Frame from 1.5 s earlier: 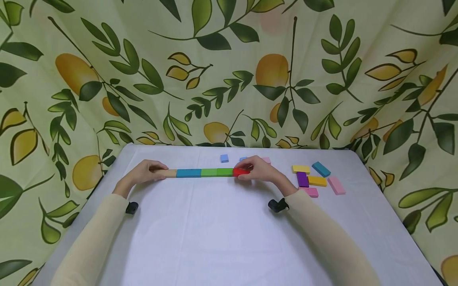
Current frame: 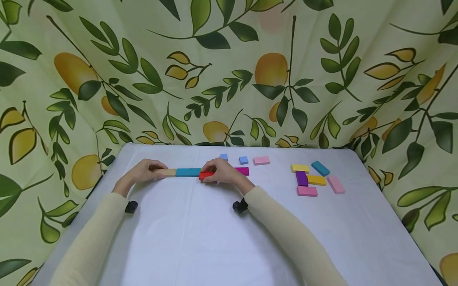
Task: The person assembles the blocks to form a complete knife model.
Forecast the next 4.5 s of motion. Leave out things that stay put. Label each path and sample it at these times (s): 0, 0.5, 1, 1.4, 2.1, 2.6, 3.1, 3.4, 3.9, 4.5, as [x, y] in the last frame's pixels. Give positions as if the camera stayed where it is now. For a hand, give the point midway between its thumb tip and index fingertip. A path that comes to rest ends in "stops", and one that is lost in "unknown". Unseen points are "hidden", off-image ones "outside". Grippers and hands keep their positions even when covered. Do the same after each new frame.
right hand: [202, 177] [203, 178] [203, 179] [204, 179] [236, 172] [274, 177] [297, 182] [309, 186] [311, 193] [311, 193]

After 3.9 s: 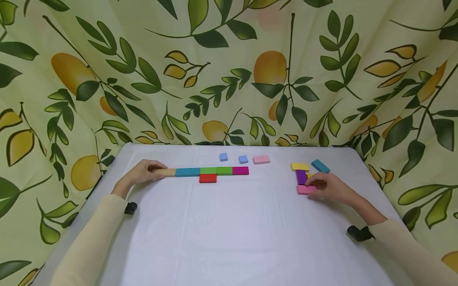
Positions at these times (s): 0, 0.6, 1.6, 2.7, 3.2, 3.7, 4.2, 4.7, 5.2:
bright pink block: [307, 190] [307, 190] [285, 174] [240, 170] [225, 171] [207, 174] [197, 175] [191, 175] [190, 176]
right hand: [311, 192] [311, 192] [287, 177] [241, 171] [224, 173] [206, 176] [195, 177] [189, 177] [189, 177]

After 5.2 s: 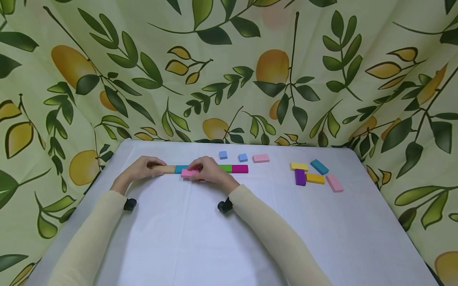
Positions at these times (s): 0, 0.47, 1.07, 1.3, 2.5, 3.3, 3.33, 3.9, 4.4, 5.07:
right hand: [188, 175] [188, 176] [189, 176] [189, 176] [218, 169] [283, 173] [285, 173] [305, 176] [303, 179] [303, 180]

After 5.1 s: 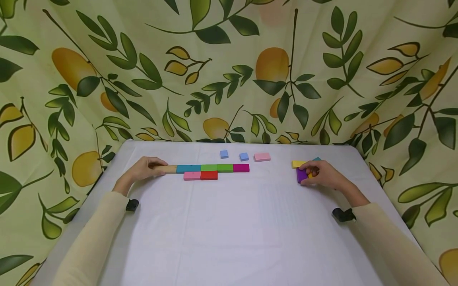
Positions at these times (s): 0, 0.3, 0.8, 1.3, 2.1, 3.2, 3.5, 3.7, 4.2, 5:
purple block: [302, 176] [302, 175] [302, 175] [302, 175] [300, 173] [274, 166] [259, 168] [248, 170] [224, 172] [194, 178]
right hand: [305, 178] [305, 178] [305, 177] [304, 177] [303, 174] [272, 168] [258, 171] [246, 173] [221, 175] [190, 181]

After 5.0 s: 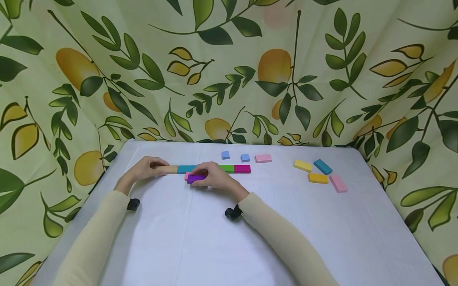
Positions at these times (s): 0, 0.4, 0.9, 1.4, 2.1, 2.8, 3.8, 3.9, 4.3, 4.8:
right hand: [192, 181] [188, 182] [187, 183] [186, 184] [187, 185] [193, 178] [260, 159] [265, 158] [271, 159] [269, 160]

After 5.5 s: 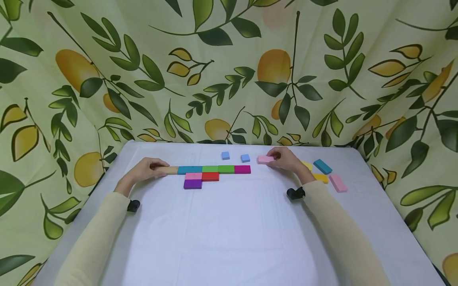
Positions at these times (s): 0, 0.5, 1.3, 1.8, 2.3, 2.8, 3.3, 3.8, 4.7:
pale pink block: [266, 160] [269, 162] [252, 174] [232, 177] [216, 180] [210, 182] stops
right hand: [270, 161] [273, 164] [254, 176] [234, 179] [219, 183] [213, 185] [213, 186] [218, 187] [214, 187]

